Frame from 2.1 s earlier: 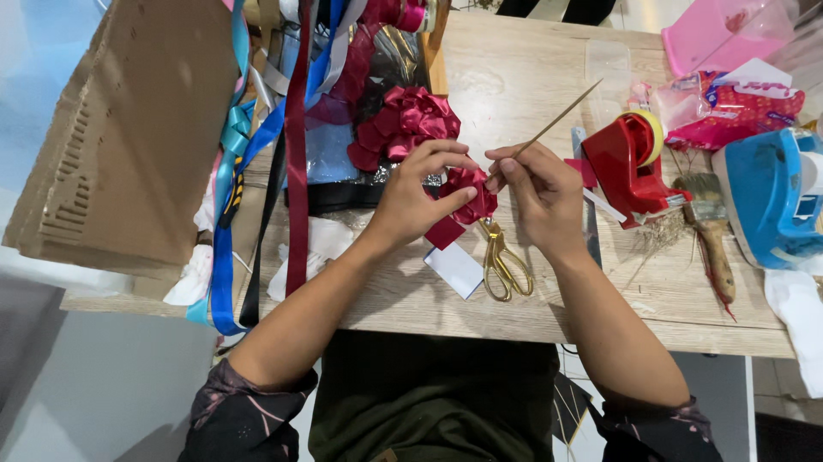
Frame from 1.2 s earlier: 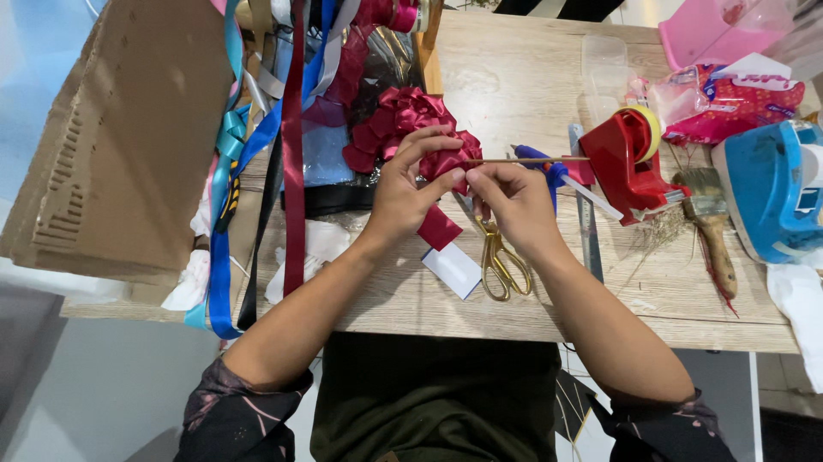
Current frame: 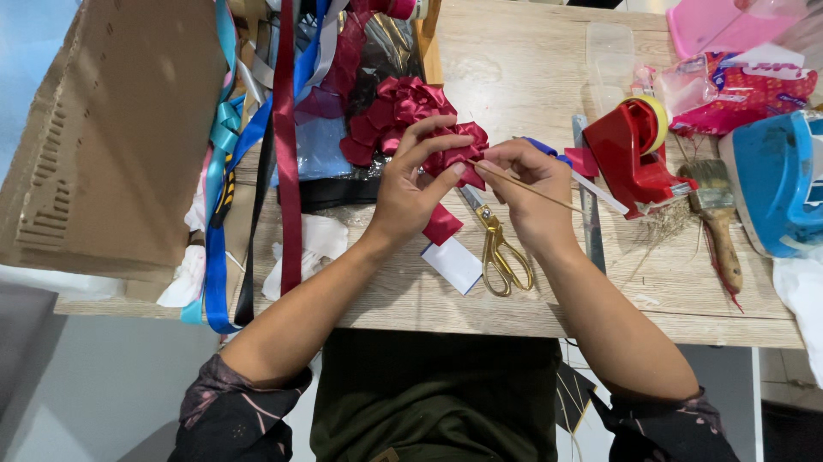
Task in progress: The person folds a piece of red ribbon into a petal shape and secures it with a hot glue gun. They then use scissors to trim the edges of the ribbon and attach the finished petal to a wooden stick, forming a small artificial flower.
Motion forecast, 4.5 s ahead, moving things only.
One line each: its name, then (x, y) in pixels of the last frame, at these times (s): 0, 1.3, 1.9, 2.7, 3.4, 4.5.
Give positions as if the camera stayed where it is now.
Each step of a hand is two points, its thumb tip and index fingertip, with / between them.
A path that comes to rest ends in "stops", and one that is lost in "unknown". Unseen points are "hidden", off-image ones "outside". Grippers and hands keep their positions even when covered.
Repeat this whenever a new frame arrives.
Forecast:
blue hot glue gun: (545, 151) (545, 151) (545, 151) (570, 160) (548, 168) (552, 168)
left hand: (462, 163)/(467, 134) (469, 169)/(471, 142) (466, 168)/(468, 141) (449, 155)/(464, 145) stops
right hand: (476, 167)/(484, 155) (480, 162)/(487, 154) (541, 226)/(571, 205) (556, 170)/(544, 204) (532, 180)/(536, 213) (534, 178)/(542, 215)

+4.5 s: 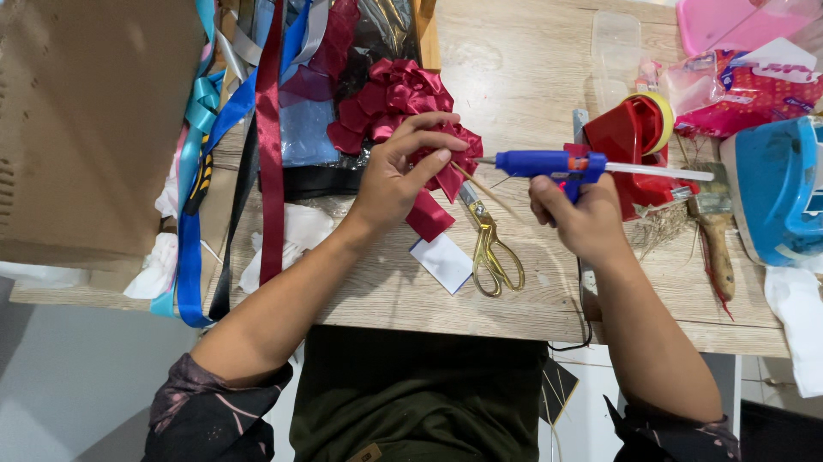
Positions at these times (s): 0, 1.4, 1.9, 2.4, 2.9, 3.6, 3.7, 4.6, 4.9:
blue hot glue gun: (553, 167) (552, 150) stops
left hand: (449, 153)/(464, 144) (448, 148)/(462, 130) (464, 171)/(465, 135) (472, 178)/(474, 140) (472, 183)/(479, 147) (475, 185)/(480, 146) (476, 186)/(481, 147) (460, 178)/(450, 111) (463, 181)/(468, 156)
right hand: (532, 176)/(538, 215) (466, 175)/(468, 173) (476, 167)/(480, 165) (476, 161)/(478, 168) (477, 161)/(482, 177) (483, 152)/(485, 175) (478, 156)/(485, 176) (496, 170)/(486, 162) (485, 180)/(476, 176)

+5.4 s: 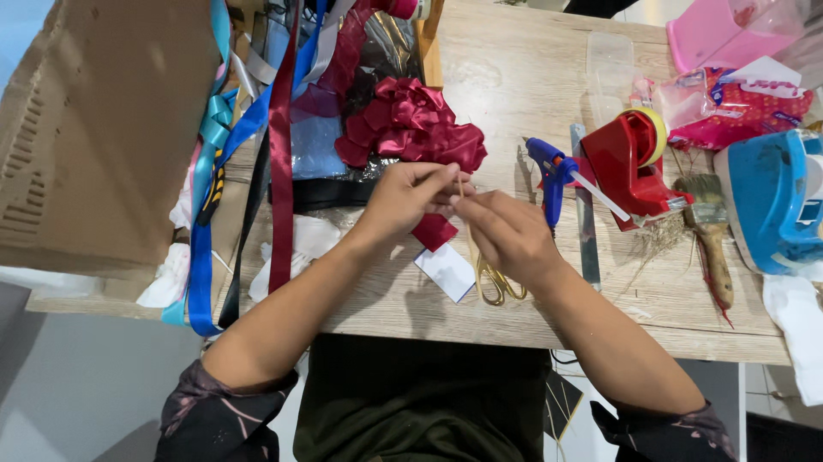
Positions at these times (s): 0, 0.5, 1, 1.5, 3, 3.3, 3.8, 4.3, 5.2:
red ribbon flower on a wooden stick: (454, 148) (422, 121) (464, 140) (459, 131) (481, 148) (479, 147) (472, 139) (450, 121) (462, 129)
blue hot glue gun: (552, 168) (552, 168) (551, 159) (589, 191) (551, 205) (549, 208) (554, 207) (571, 205) (577, 195)
left hand: (460, 167)/(467, 173) (430, 144)/(434, 150) (458, 171)/(461, 171) (447, 171)/(450, 166) (454, 178)/(452, 186) (451, 175)/(445, 186) (451, 172)/(445, 182) (433, 155)/(442, 158) (442, 163)/(448, 169)
right hand: (461, 207)/(445, 203) (481, 278)/(486, 274) (533, 183)/(544, 173) (547, 200)/(552, 183) (525, 215)/(533, 219) (526, 218)/(536, 225) (525, 213)/(534, 225) (545, 216)/(542, 213) (549, 202)/(543, 206)

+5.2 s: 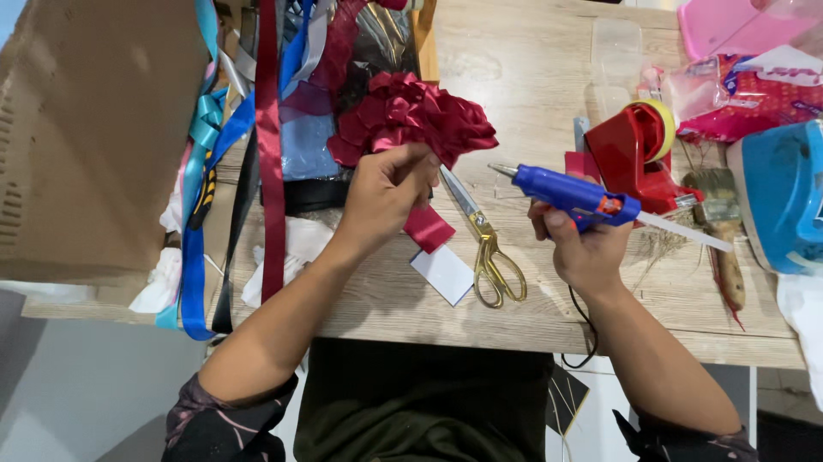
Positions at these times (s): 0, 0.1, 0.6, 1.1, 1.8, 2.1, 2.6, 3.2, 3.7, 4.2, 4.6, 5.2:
red ribbon flower on a wooden stick: (457, 127) (464, 131) (476, 144) (471, 139) (469, 136) (463, 132) (463, 133) (458, 138) (460, 140) (472, 161) (483, 162) (497, 171)
blue hot glue gun: (576, 198) (570, 199) (543, 208) (542, 210) (543, 206) (547, 211) (551, 204) (539, 162) (517, 160) stops
left hand: (436, 163)/(442, 169) (441, 168)/(446, 175) (451, 172)/(451, 185) (446, 168)/(443, 182) (444, 168)/(442, 180) (441, 163)/(441, 179) (443, 167)/(443, 182) (436, 170)/(448, 168) (434, 172)/(452, 186) (456, 189)/(467, 201) (468, 193)/(467, 201) (467, 202)/(451, 188)
right hand: (548, 204)/(542, 207) (538, 210)/(540, 212) (511, 212)/(531, 213) (513, 218)/(534, 218) (513, 211)/(535, 211) (515, 216)/(535, 216) (526, 204)/(538, 209) (524, 176)/(553, 178) (498, 285)/(536, 276) (464, 194)/(496, 148) (483, 186)/(510, 155) (498, 194)/(522, 179)

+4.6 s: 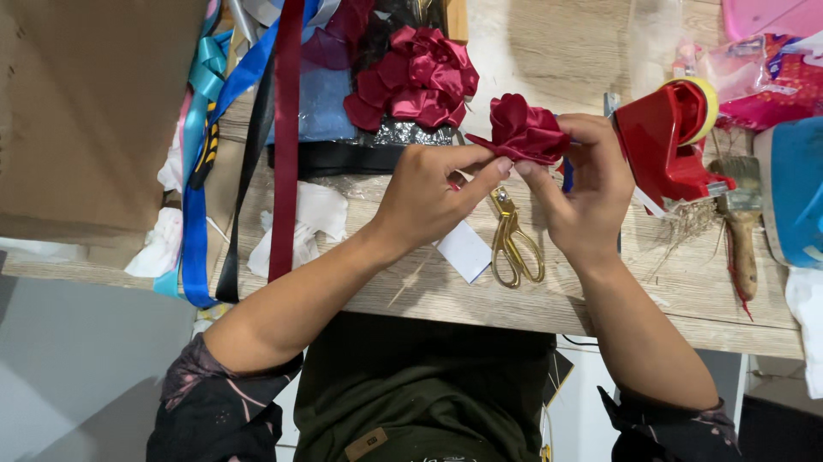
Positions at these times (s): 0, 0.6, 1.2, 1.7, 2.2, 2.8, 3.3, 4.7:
red ribbon flower on a wooden stick: (525, 132) (539, 143) (518, 168) (514, 172) (519, 183) (522, 181) (518, 181) (508, 172)
left hand: (507, 166)/(503, 174) (506, 174)/(488, 158) (505, 196)/(498, 132) (501, 203)/(483, 174) (501, 211)/(495, 182) (501, 220)/(500, 184) (497, 214)/(493, 188) (512, 217)/(499, 168)
right hand: (520, 159)/(553, 126) (535, 169)/(562, 154) (522, 191)/(540, 167) (526, 198)/(549, 157) (531, 208)/(535, 188) (541, 198)/(542, 182) (536, 196)/(536, 181) (513, 194)/(523, 177)

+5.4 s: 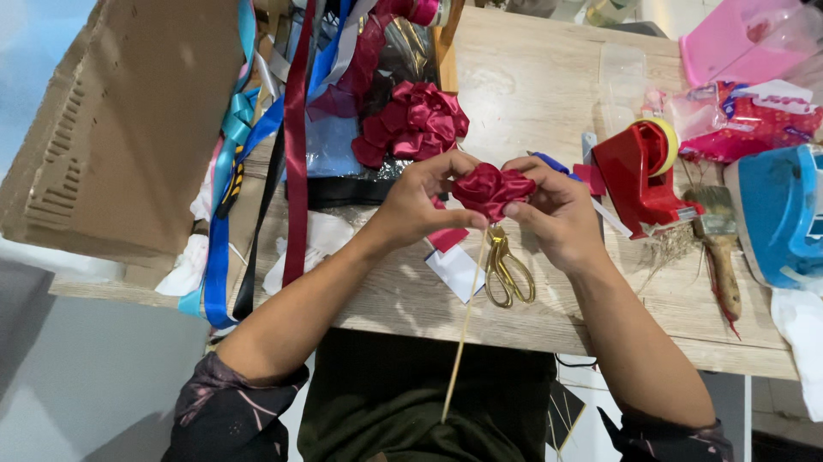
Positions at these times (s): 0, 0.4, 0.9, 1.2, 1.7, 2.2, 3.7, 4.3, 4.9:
red ribbon flower on a wooden stick: (492, 191) (492, 191) (495, 187) (495, 180) (494, 177) (495, 186) (480, 203) (482, 200) (489, 200)
left hand: (487, 225)/(475, 193) (492, 220)/(478, 190) (489, 228)/(485, 178) (488, 204)/(485, 169) (489, 213)/(484, 161) (479, 205)/(471, 188) (480, 238)/(479, 207) (487, 222)/(478, 203) (476, 229)/(477, 165)
right hand: (501, 208)/(509, 197) (495, 214)/(504, 202) (506, 200)/(508, 193) (492, 218)/(504, 178) (504, 192)/(504, 179) (508, 202)/(507, 195) (494, 219)/(495, 209) (493, 222)/(496, 209) (500, 220)/(502, 209)

